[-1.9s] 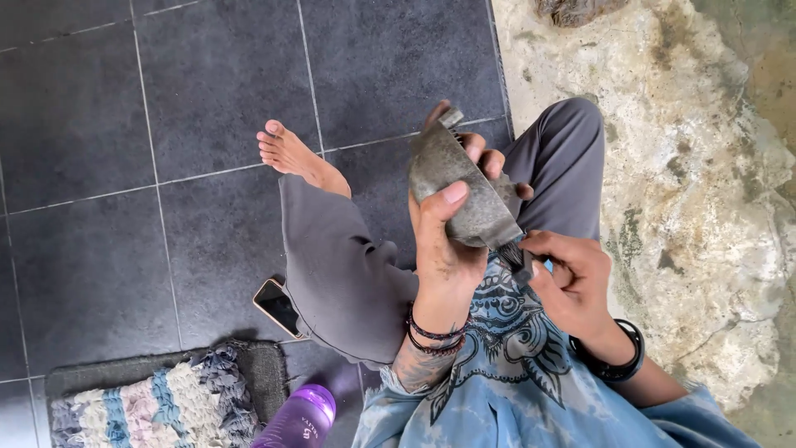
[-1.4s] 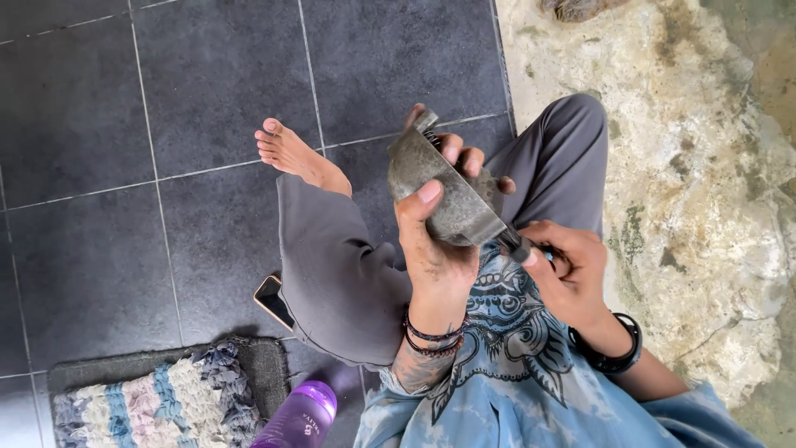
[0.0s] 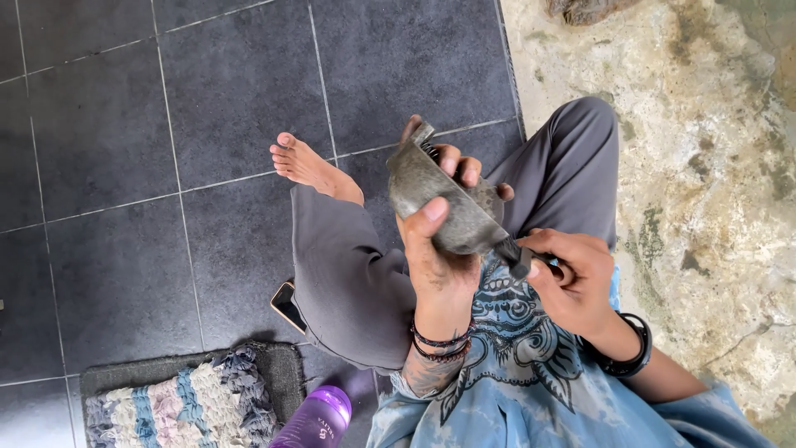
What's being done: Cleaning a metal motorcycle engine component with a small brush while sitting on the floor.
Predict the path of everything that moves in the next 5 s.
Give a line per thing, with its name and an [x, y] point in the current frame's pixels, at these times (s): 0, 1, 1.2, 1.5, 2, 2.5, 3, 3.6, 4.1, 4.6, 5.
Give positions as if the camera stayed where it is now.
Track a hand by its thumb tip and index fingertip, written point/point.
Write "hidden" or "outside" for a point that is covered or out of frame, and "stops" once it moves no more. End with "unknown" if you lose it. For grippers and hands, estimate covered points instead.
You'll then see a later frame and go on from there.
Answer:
grey metal engine component: [443, 195] [441, 197] [459, 191] [465, 193] [472, 208] [465, 189] [451, 185] [487, 201] [471, 185] [483, 164] [485, 162]
small black brush: [522, 261] [528, 249] [528, 253] [530, 255] [565, 227] [492, 258] [533, 201] [521, 187] [532, 193] [534, 207] [534, 210]
left hand: [439, 205]/[415, 123] [463, 217]/[414, 124] [491, 217]/[439, 116] [503, 213]/[452, 122] [496, 208]/[472, 129] [477, 183]/[478, 121] [459, 144]/[421, 149] [509, 157]/[506, 151] [478, 121]/[472, 129] [469, 109]/[489, 121] [507, 91]/[473, 90]
right hand: [523, 262]/[519, 253] [525, 260]/[540, 243] [513, 274]/[545, 246] [516, 277]/[545, 248] [554, 257]/[571, 220] [477, 286]/[515, 252] [530, 207]/[545, 184] [534, 208]/[535, 159] [548, 224]/[548, 180] [543, 238]/[548, 198] [543, 239]/[550, 200]

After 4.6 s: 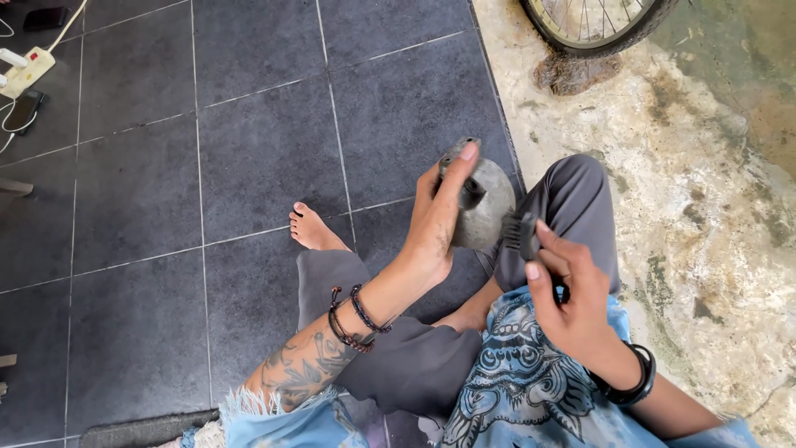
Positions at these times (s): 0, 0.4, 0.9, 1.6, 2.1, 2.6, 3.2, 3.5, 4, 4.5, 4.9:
small black brush: [526, 238] [526, 239] [545, 217] [535, 230] [542, 215] [545, 229] [526, 240] [524, 247] [519, 242] [535, 253] [525, 261]
left hand: [466, 155]/[483, 169] [492, 138]/[471, 149] [514, 169]/[504, 177] [485, 169]/[496, 177] [505, 170]/[501, 174] [509, 173]/[507, 170] [486, 180]/[488, 168] [494, 184]/[492, 165] [507, 178]/[474, 156] [522, 192]/[497, 163] [521, 195]/[497, 160]
right hand: [537, 264]/[537, 230] [537, 263]/[538, 230] [555, 241]/[559, 207] [552, 256]/[553, 221] [551, 243]/[556, 210] [557, 255]/[566, 220] [531, 267]/[544, 234] [529, 276]/[544, 250] [528, 267]/[532, 237] [536, 264]/[543, 217] [517, 276]/[537, 236]

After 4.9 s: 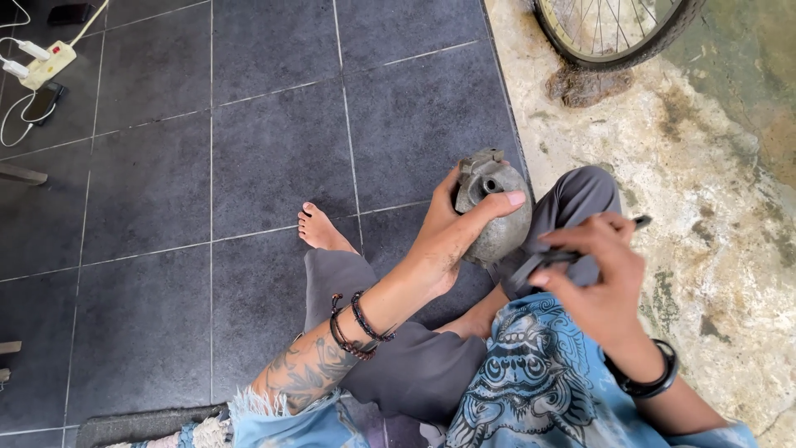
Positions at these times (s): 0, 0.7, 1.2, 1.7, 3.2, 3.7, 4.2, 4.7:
grey metal engine component: [493, 209] [490, 211] [489, 210] [489, 212] [503, 236] [513, 242] [516, 220] [478, 215]
small black brush: [532, 266] [533, 262] [529, 261] [536, 251] [563, 246] [574, 261] [590, 248] [562, 256]
left hand: [530, 199]/[506, 164] [475, 173]/[474, 176] [486, 173]/[505, 181] [492, 178]/[505, 182] [527, 212]/[514, 182] [538, 235]/[530, 213] [490, 169]/[539, 172] [431, 140]/[516, 153]
right hand: [524, 281]/[545, 241] [529, 286]/[552, 249] [527, 290]/[550, 252] [534, 277]/[558, 237] [566, 272]/[592, 228] [569, 286]/[603, 250] [600, 261]/[623, 219] [575, 270]/[590, 238]

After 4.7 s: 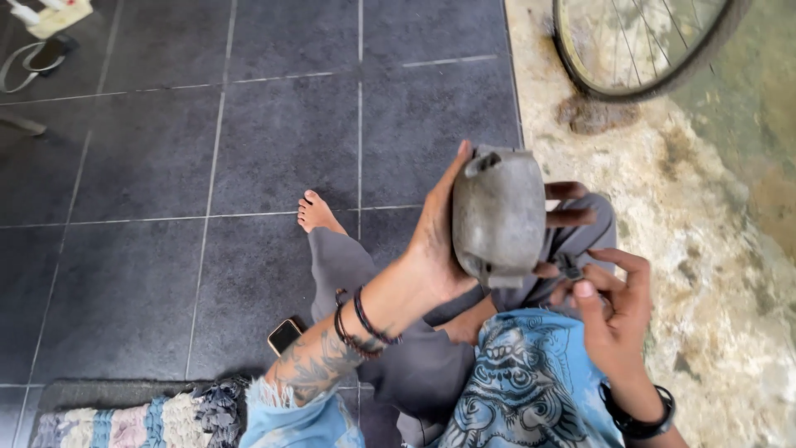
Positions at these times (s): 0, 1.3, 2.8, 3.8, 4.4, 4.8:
grey metal engine component: [499, 217] [513, 239] [520, 246] [525, 261] [507, 261] [509, 265]
small black brush: [571, 269] [569, 285] [610, 248] [588, 284] [570, 281] [576, 268]
left hand: [462, 139]/[543, 160] [531, 235]/[501, 222] [493, 196]/[526, 193] [538, 245]/[551, 204] [510, 232]/[527, 214] [514, 227]/[536, 219]
right hand: [582, 284]/[599, 254] [551, 314]/[581, 270] [610, 264]/[645, 231] [582, 304]/[616, 268] [567, 301]/[596, 272] [574, 287]/[609, 260]

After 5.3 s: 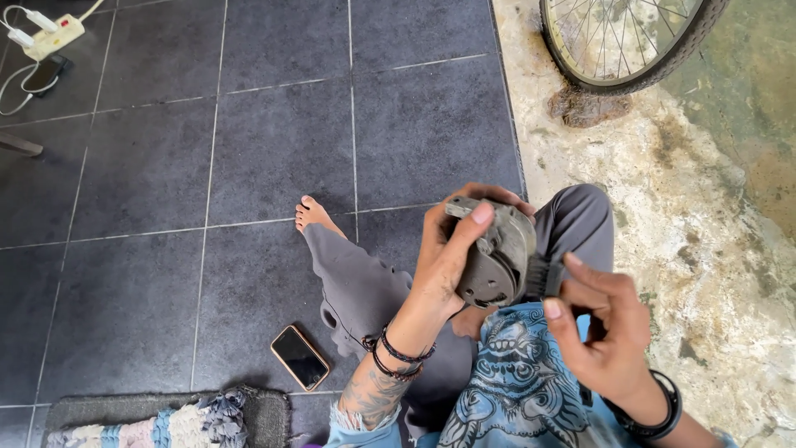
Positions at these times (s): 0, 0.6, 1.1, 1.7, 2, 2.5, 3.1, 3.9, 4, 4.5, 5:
grey metal engine component: [493, 253] [492, 252] [498, 254] [498, 252] [511, 265] [509, 264] [497, 250] [503, 259] [499, 255] [501, 259] [507, 264]
small black brush: [550, 280] [564, 278] [587, 258] [577, 273] [605, 260] [596, 279] [557, 293] [572, 283] [564, 290] [567, 284] [574, 290]
left hand: [491, 209]/[513, 203] [495, 214]/[518, 207] [517, 229]/[530, 213] [514, 225]/[525, 206] [538, 249]/[546, 229] [538, 248]/[547, 231] [510, 224]/[515, 200] [521, 241]/[529, 213] [512, 234]/[519, 208] [518, 240]/[525, 214] [528, 246]/[537, 224]
right hand: [551, 298]/[573, 263] [564, 298]/[595, 270] [585, 282]/[621, 251] [575, 296]/[605, 267] [600, 281]/[641, 249] [592, 296]/[632, 271] [559, 309]/[585, 284] [570, 304]/[598, 276] [563, 312]/[589, 277] [567, 304]/[593, 276] [572, 309]/[600, 280]

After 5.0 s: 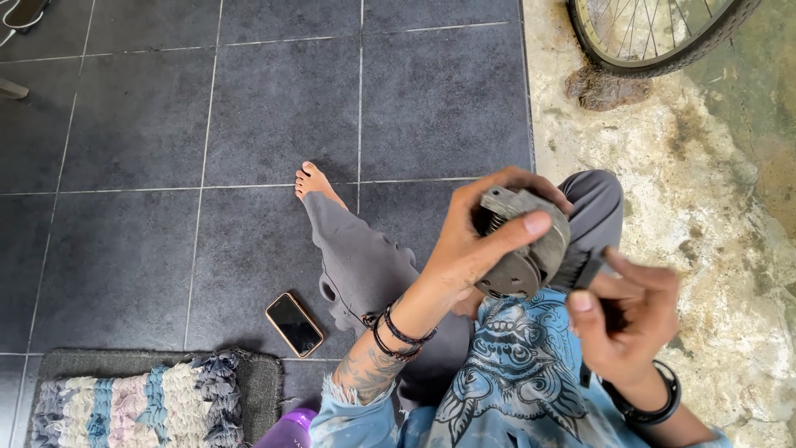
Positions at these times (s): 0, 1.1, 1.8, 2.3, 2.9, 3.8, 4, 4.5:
grey metal engine component: [521, 243] [516, 238] [507, 231] [508, 234] [497, 228] [485, 223] [471, 213] [488, 203]
small black brush: [585, 273] [570, 279] [569, 265] [571, 262] [544, 283] [537, 276] [534, 263] [555, 240]
left hand: [547, 224]/[558, 202] [536, 198]/[556, 195] [455, 174]/[525, 167] [461, 168]/[526, 178] [440, 163]/[510, 170] [426, 173]/[490, 164] [393, 167]/[460, 155] [434, 166]/[481, 133]
right hand: [580, 291]/[614, 265] [566, 299]/[599, 267] [569, 283]/[603, 255] [565, 280]/[602, 258] [543, 305]/[572, 278] [538, 290]/[560, 262] [533, 282]/[561, 251] [561, 265]/[578, 221]

